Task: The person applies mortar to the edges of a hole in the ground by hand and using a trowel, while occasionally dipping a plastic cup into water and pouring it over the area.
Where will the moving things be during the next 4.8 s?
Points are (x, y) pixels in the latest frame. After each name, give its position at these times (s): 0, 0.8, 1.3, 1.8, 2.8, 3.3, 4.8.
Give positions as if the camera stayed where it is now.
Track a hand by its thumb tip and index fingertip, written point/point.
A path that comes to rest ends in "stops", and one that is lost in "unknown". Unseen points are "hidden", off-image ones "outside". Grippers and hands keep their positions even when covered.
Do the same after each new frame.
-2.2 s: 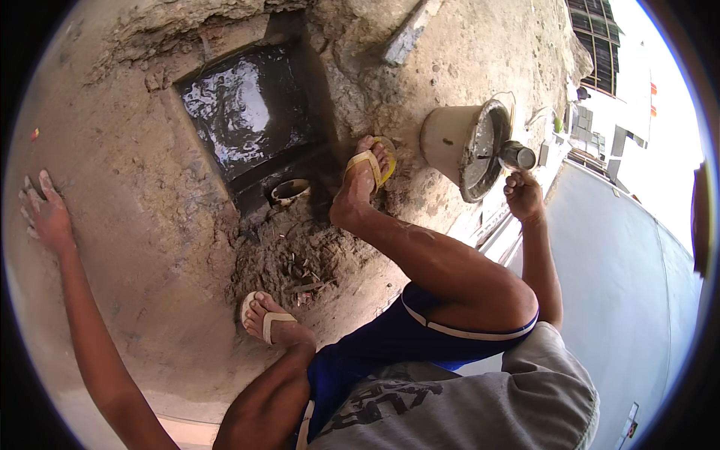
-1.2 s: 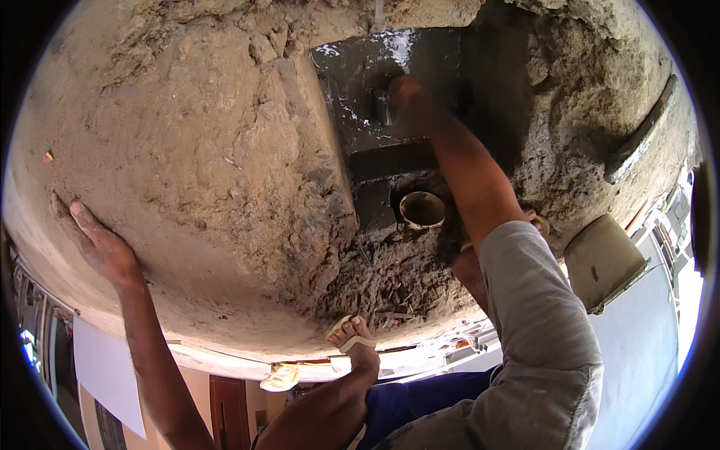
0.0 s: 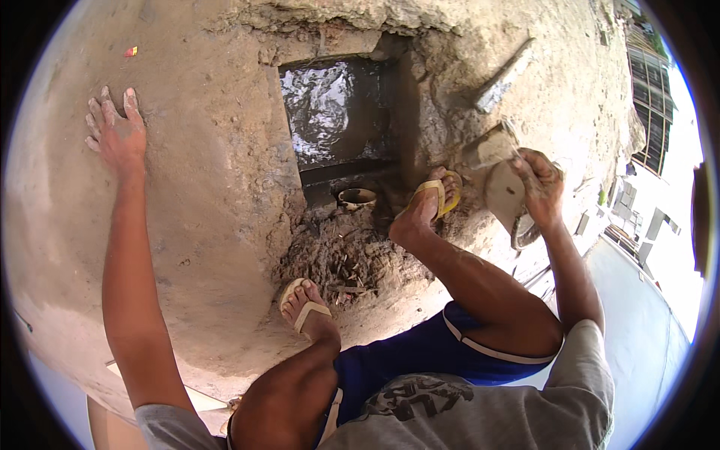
clear plastic cup: (493, 146) (570, 229) (408, 136) (417, 130) (437, 117) (539, 221) hidden
right hand: (516, 161)/(515, 153) (567, 235)/(563, 237) (427, 138)/(428, 138) (361, 145)/(364, 144) (457, 137)/(458, 133) (556, 233)/(548, 234) (327, 171)/(330, 169)

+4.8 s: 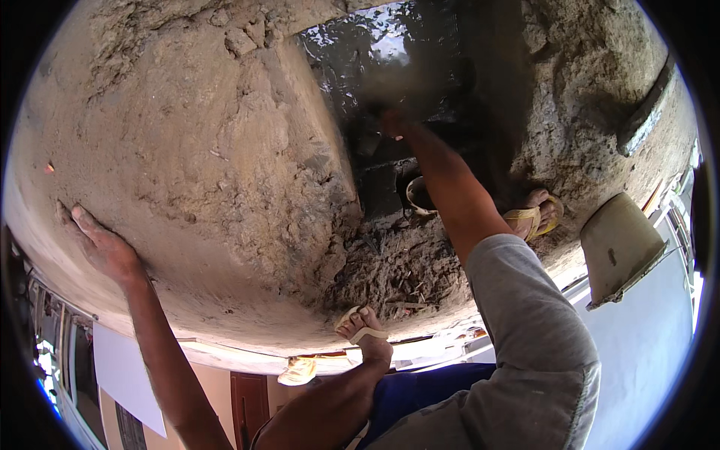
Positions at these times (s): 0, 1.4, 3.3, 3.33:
clear plastic cup: hidden (407, 21) (396, 107) (395, 105)
right hand: (378, 130)/(382, 127) (409, 41)/(414, 40) (410, 105)/(410, 102) (407, 101)/(406, 99)

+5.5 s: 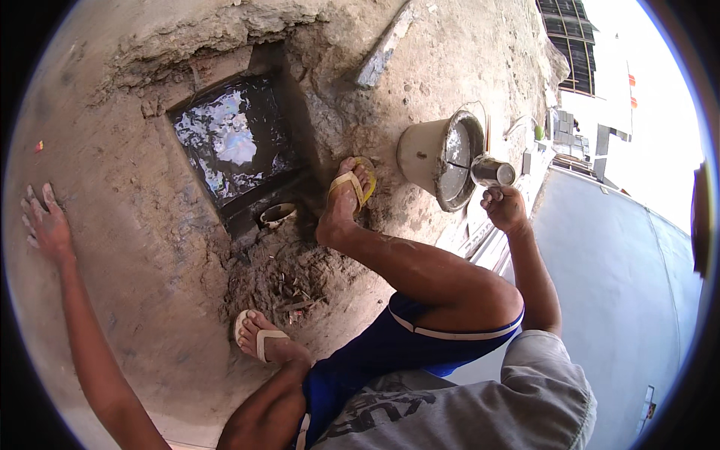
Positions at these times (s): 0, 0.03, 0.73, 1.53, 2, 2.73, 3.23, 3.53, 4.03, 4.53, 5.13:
clear plastic cup: (493, 172) (493, 170) (328, 136) (202, 130) (290, 116) (483, 175) (445, 154) (261, 167) (229, 146) (206, 131) (320, 130)
right hand: (498, 182)/(495, 188) (498, 179)/(496, 188) (266, 163)/(266, 163) (205, 139)/(211, 144) (308, 136)/(310, 128) (499, 182)/(492, 189) (463, 147)/(460, 157) (268, 165)/(274, 162) (273, 154)/(273, 155) (210, 132)/(215, 140) (343, 144)/(344, 137)

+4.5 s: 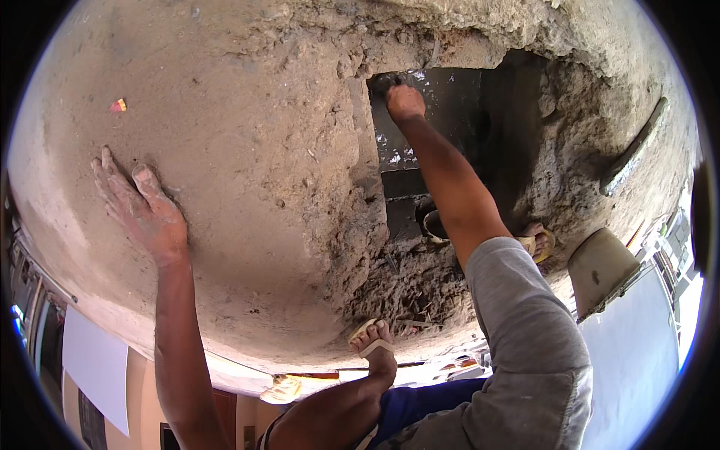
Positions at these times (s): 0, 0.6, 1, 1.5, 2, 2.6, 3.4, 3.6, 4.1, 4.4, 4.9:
clear plastic cup: (389, 84) (556, 234) (614, 298) (625, 309) (633, 299) (445, 140) (375, 99) (382, 89) (583, 245) (614, 315) (625, 311)
left hand: (140, 166)/(106, 149) (147, 135)/(107, 129) (144, 135)/(108, 126) (148, 126)/(110, 122) (150, 128)/(109, 121) (101, 117)/(81, 105) (90, 129)/(78, 111) (91, 133)/(81, 107) (135, 100)/(101, 87) (210, 151)/(153, 135) (218, 191)/(178, 176)
right hand: (395, 90)/(397, 99) (566, 269)/(569, 256) (624, 319)/(614, 318) (623, 329)/(619, 328) (646, 321)/(645, 301) (444, 154)/(443, 157) (380, 109)/(382, 117) (395, 102)/(398, 108) (596, 278)/(598, 264) (627, 337)/(619, 332) (622, 330)/(617, 322)

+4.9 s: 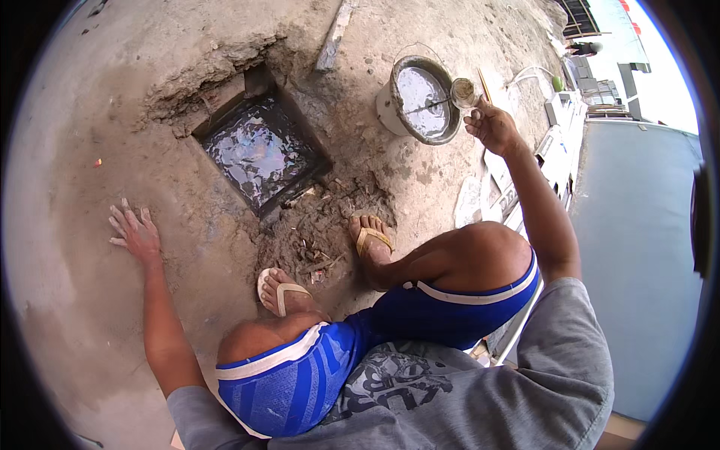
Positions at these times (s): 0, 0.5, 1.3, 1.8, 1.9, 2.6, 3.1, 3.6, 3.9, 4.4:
clear plastic cup: (464, 92) (482, 107) (404, 181) (370, 170) (353, 160) (355, 57) (366, 29) (358, 23) (352, 19) (352, 19)
weathered wooden stick: (336, 34) (336, 34) (336, 34) (336, 34) (336, 34) (336, 34) (336, 34) (354, 57) (279, 49) (274, 143)
left hand: (142, 208)/(123, 197) (153, 255)/(133, 248) (236, 236)/(220, 218) (265, 243)/(252, 217) (266, 227)/(253, 201) (128, 126)/(110, 117) (100, 132)/(80, 131) (107, 97)/(89, 99) (98, 98)/(83, 101) (94, 106)/(89, 99)
right hand: (481, 99)/(470, 104) (480, 121)/(477, 123) (420, 191)/(419, 190) (386, 189)/(383, 180) (372, 180)/(370, 171) (383, 78)/(380, 73) (373, 37)/(385, 43) (345, 5)/outside (292, 14)/outside (269, 131)/(292, 119)

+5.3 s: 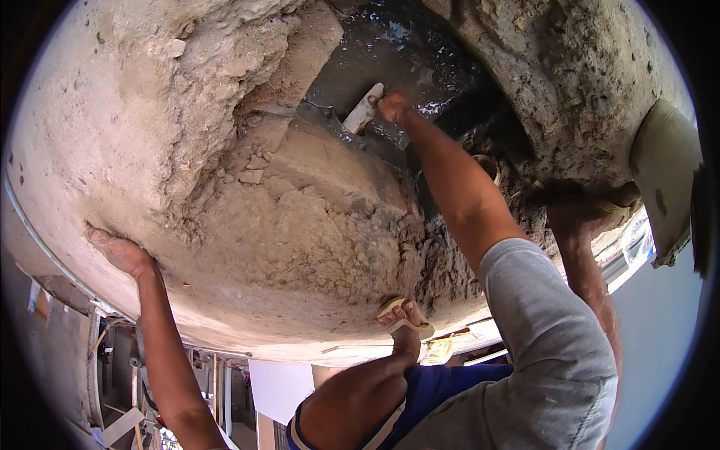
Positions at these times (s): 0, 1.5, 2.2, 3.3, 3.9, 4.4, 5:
weathered wooden stick: (364, 109) (373, 112) (354, 120) (391, 114) (424, 101) (390, 110) (400, 112)
left hand: (101, 232)/(96, 225) (94, 229)/(92, 215) (95, 236)/(87, 224) (97, 225)/(92, 214) (103, 221)/(99, 212) (104, 220)/(99, 211) (104, 214)/(102, 206)
right hand: (370, 113)/(381, 108) (389, 103)/(392, 93) (351, 125)/(352, 116) (412, 106)/(416, 93) (456, 97)/(462, 87) (410, 106)/(414, 94) (428, 103)/(432, 93)

